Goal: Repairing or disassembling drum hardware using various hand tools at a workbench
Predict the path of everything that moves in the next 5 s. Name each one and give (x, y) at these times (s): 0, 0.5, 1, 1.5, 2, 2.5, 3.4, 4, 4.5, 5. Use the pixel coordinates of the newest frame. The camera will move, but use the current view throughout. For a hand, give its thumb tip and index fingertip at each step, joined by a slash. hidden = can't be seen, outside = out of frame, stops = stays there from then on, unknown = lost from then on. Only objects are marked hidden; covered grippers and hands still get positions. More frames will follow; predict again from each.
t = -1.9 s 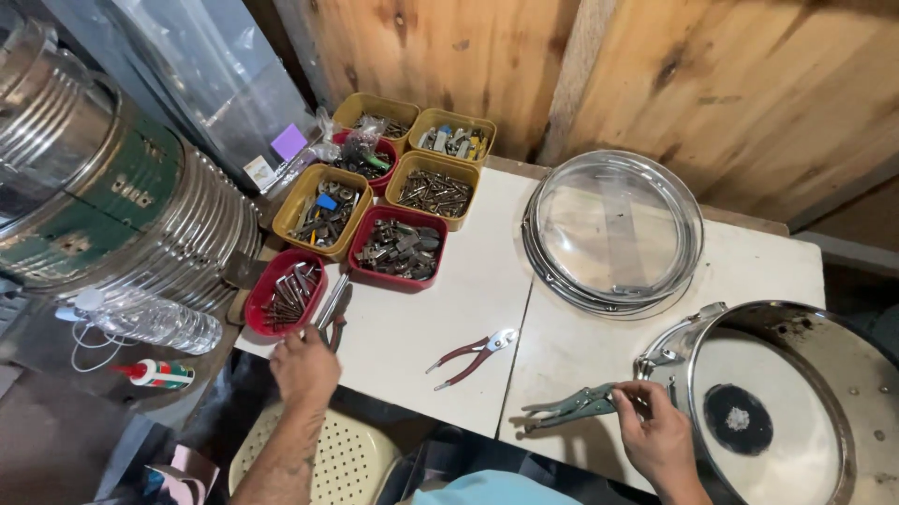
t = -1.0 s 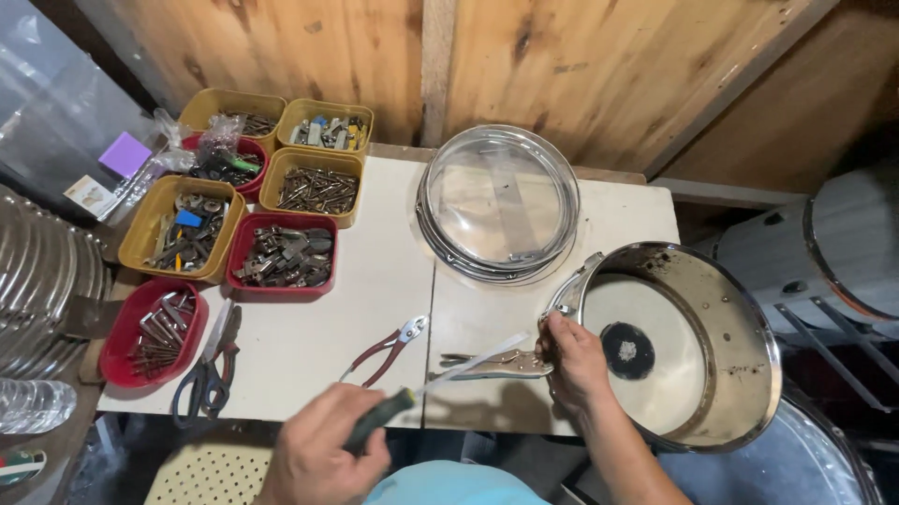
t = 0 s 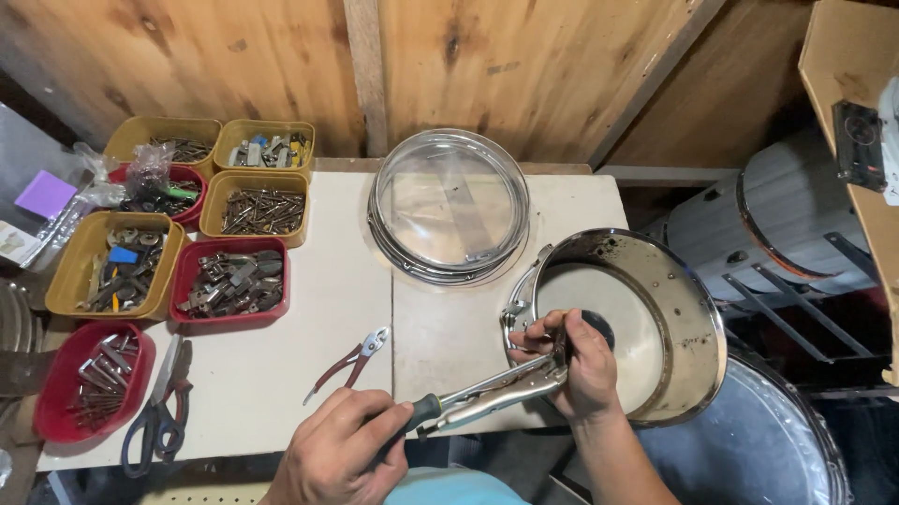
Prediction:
green and yellow screwdriver: (455, 398) (451, 398) (446, 406) (440, 405) (439, 404) (440, 392) (425, 382) (431, 384) (437, 390) (429, 395)
silver locking pliers: (506, 393) (506, 398) (500, 398) (492, 399) (492, 395) (489, 382) (480, 384) (481, 385) (488, 384) (481, 393)
small curved metal bracket: (560, 346) (557, 344) (551, 350) (546, 351) (548, 347) (546, 337) (540, 344) (546, 347) (550, 347) (542, 356)
left hand: (401, 426)/(406, 406) (404, 437)/(402, 415) (403, 444)/(398, 419) (388, 453)/(386, 434) (388, 438)/(385, 413) (379, 438)/(384, 412) (362, 418)/(359, 388) (375, 415)/(373, 390) (366, 390)/(372, 405) (361, 412)/(370, 394)
right hand: (574, 312)/(548, 323) (568, 309)/(542, 324) (558, 312)/(532, 330) (554, 313)/(528, 331) (557, 310)/(530, 326) (554, 299)/(530, 316) (548, 308)/(524, 323) (556, 310)/(531, 324) (561, 312)/(533, 326) (551, 319)/(526, 334)

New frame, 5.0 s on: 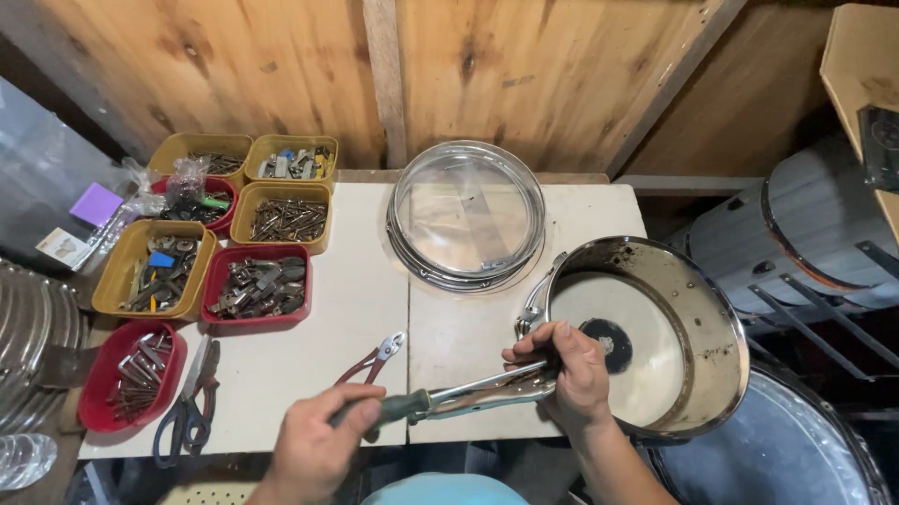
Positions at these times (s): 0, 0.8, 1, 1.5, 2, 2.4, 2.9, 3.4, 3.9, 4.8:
green and yellow screwdriver: (441, 396) (441, 404) (440, 407) (442, 401) (441, 406) (438, 410) (436, 408) (434, 416) (440, 416) (442, 408)
left hand: (375, 409)/(384, 393) (399, 430)/(407, 406) (390, 413)/(399, 420) (387, 432)/(380, 409) (383, 448)/(377, 426) (390, 444)/(379, 427) (386, 427)/(372, 416) (391, 445)/(389, 421) (384, 469)/(389, 425) (379, 449)/(380, 429)

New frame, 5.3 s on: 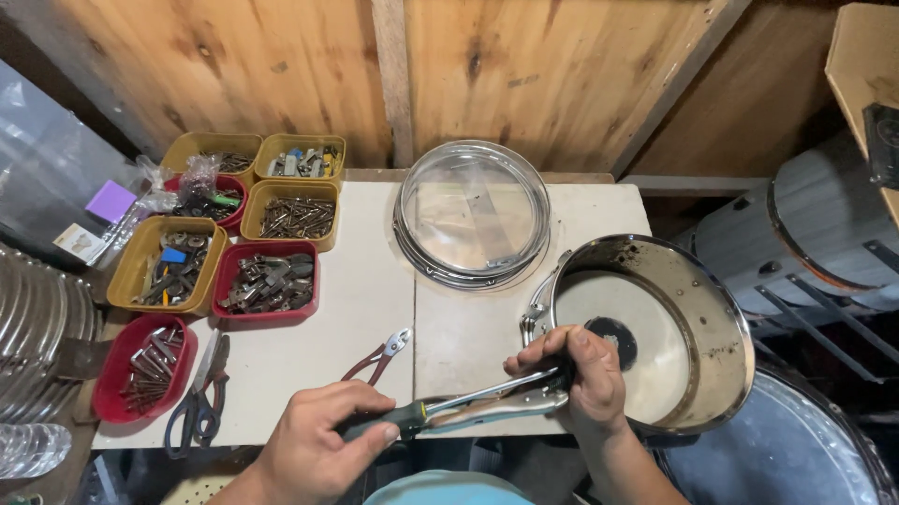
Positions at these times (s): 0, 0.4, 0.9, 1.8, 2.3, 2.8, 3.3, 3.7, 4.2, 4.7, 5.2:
green and yellow screwdriver: (444, 407) (449, 404) (433, 406) (435, 406) (433, 409) (435, 404) (432, 404) (428, 412) (435, 419) (430, 424) (315, 383)
silver locking pliers: (500, 408) (501, 398) (493, 404) (498, 412) (491, 405) (495, 405) (491, 401) (485, 413) (495, 407) (487, 411) (539, 368)
small curved metal bracket: (565, 368) (563, 363) (552, 371) (559, 375) (552, 370) (559, 368) (552, 373) (547, 379) (562, 373) (548, 381) (568, 352)
left hand: (393, 428)/(391, 405) (405, 432)/(402, 415) (401, 434)/(394, 417) (407, 442)/(401, 415) (399, 434)/(404, 412) (378, 442)/(387, 415) (398, 438)/(390, 411) (382, 424)/(389, 417) (387, 443)/(391, 420) (377, 454)/(384, 430) (309, 402)/(308, 387)
right hand: (576, 332)/(547, 350) (575, 322)/(546, 338) (564, 335)/(535, 350) (572, 339)/(544, 355) (563, 333)/(535, 350) (572, 332)/(543, 347) (564, 333)/(536, 349) (559, 342)/(530, 359) (579, 335)/(546, 351) (559, 342)/(534, 359) (585, 327)/(561, 335)

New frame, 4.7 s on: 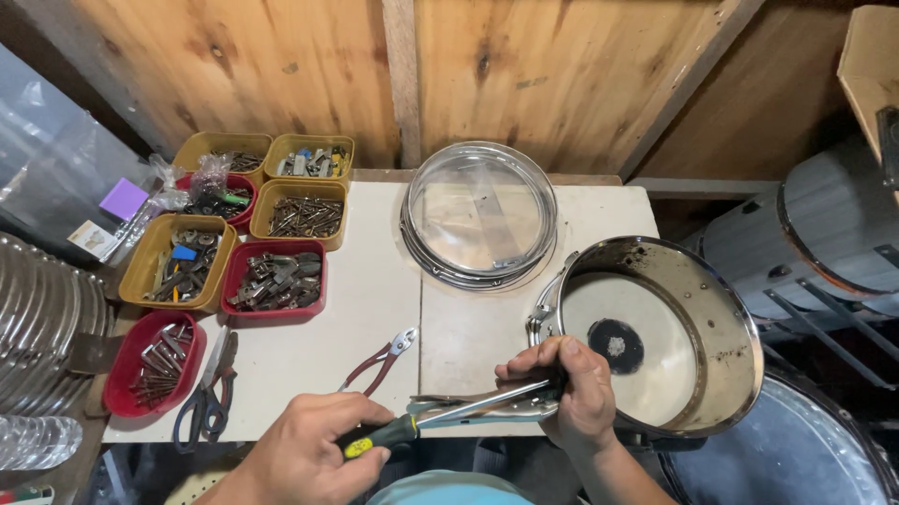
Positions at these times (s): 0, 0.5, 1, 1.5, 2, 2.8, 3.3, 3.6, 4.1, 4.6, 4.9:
green and yellow screwdriver: (441, 418) (327, 378) (322, 361) stops
silver locking pliers: (494, 410) (546, 368) (510, 389) (486, 425) (463, 458) (519, 382) (528, 393) (487, 369) (447, 384) (454, 398) (456, 400)
small curved metal bracket: (556, 380) (575, 352) (541, 372) (523, 388) (515, 417) (522, 311) (524, 327) (489, 311) (445, 339) (452, 352) (457, 357)
left hand: (386, 449)/(392, 425) (317, 397)/(316, 384) (383, 388)/(360, 351) (467, 447)/(446, 440) (456, 471)/(431, 467) (502, 413)/(502, 398) (479, 376)/(473, 363) (484, 394)/(482, 393) (446, 390)/(448, 409) (457, 398)/(457, 416) (459, 405)/(459, 421)
right hand: (568, 342)/(542, 359) (593, 327)/(569, 335) (548, 346)/(524, 361) (531, 379)/(506, 369) (526, 422)/(510, 396) (512, 338)/(503, 352) (532, 344)/(511, 334) (486, 333)/(475, 340) (450, 427)/(449, 413) (445, 444)/(442, 417) (439, 447)/(442, 426)

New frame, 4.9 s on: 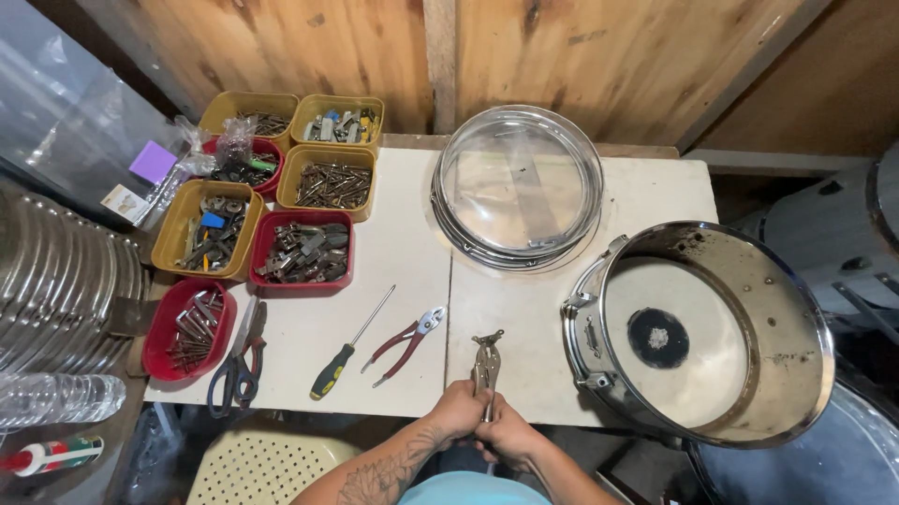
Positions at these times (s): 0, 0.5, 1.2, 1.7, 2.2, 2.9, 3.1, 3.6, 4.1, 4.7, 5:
silver locking pliers: (485, 382) (484, 381) (477, 369) (480, 364) (486, 348) (493, 348) stops
red-handled slip-joint pliers: (409, 338) (409, 338) (409, 338) (409, 338) (410, 357) (445, 410) (448, 410) (453, 407) (456, 410) stops
small curved metal bracket: (487, 338) (490, 336) (477, 324) (479, 316) (478, 304) (471, 307) stops
left hand: (488, 388)/(487, 403) (489, 390)/(487, 407) (463, 415)/(455, 412) (444, 385)/(434, 359) (404, 379)/(395, 376) (419, 437)/(445, 424) (425, 442)/(447, 429) (431, 437)/(441, 429) (438, 436)/(438, 420) (440, 436)/(436, 431) (450, 433)/(434, 427)
right hand: (467, 428)/(470, 406) (472, 428)/(473, 396) (464, 401)/(463, 398) (474, 374)/(471, 388) (478, 378)/(482, 381) (493, 371)/(498, 383) (492, 372)/(500, 384) (492, 374)/(505, 386) (491, 374)/(499, 387) (489, 374)/(506, 374) (485, 371)/(497, 377)

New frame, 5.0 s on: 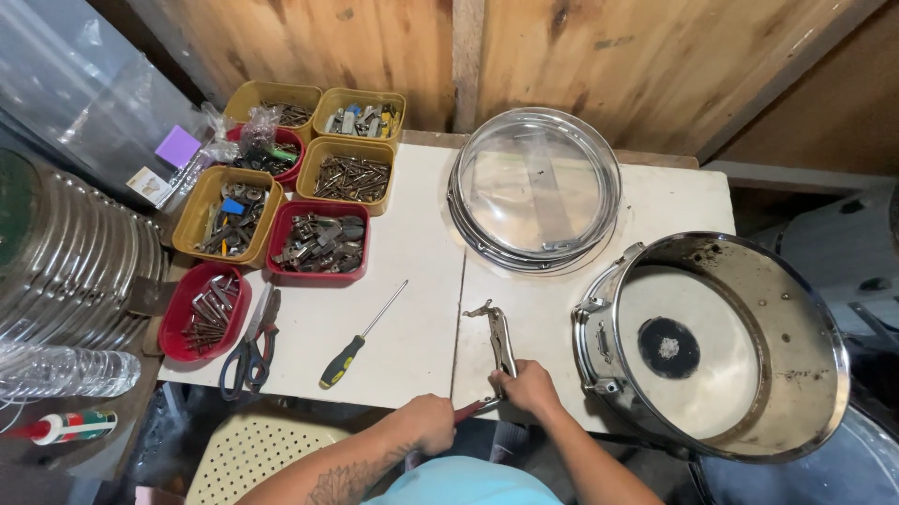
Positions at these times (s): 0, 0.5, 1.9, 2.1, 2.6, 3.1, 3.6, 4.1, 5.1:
silver locking pliers: (501, 348) (511, 348) (491, 367) (486, 372) (494, 369) (493, 366) (430, 356) (373, 308) (403, 320)
red-handled slip-joint pliers: (464, 412) (414, 371) (417, 343) (417, 343) (417, 343) (417, 343) (417, 343) (417, 343) (423, 337)
small curved metal bracket: (479, 310) (485, 311) (483, 322) (477, 327) (484, 334) (552, 341) (552, 341) (541, 333) (512, 310)
left hand: (455, 432)/(439, 426) (399, 396)/(399, 379) (494, 408)/(487, 396) (487, 418)/(493, 420) (472, 414)/(469, 400) (484, 374)/(474, 384) (438, 369)/(439, 367) (364, 329)/(366, 299) (419, 366)/(412, 351)
right hand: (493, 372)/(504, 379) (518, 379)/(526, 379) (482, 385)/(489, 395) (479, 392)/(480, 401) (484, 397)/(486, 407) (499, 394)/(485, 390) (504, 368)/(515, 353) (543, 334)/(544, 333) (516, 303)/(511, 294)

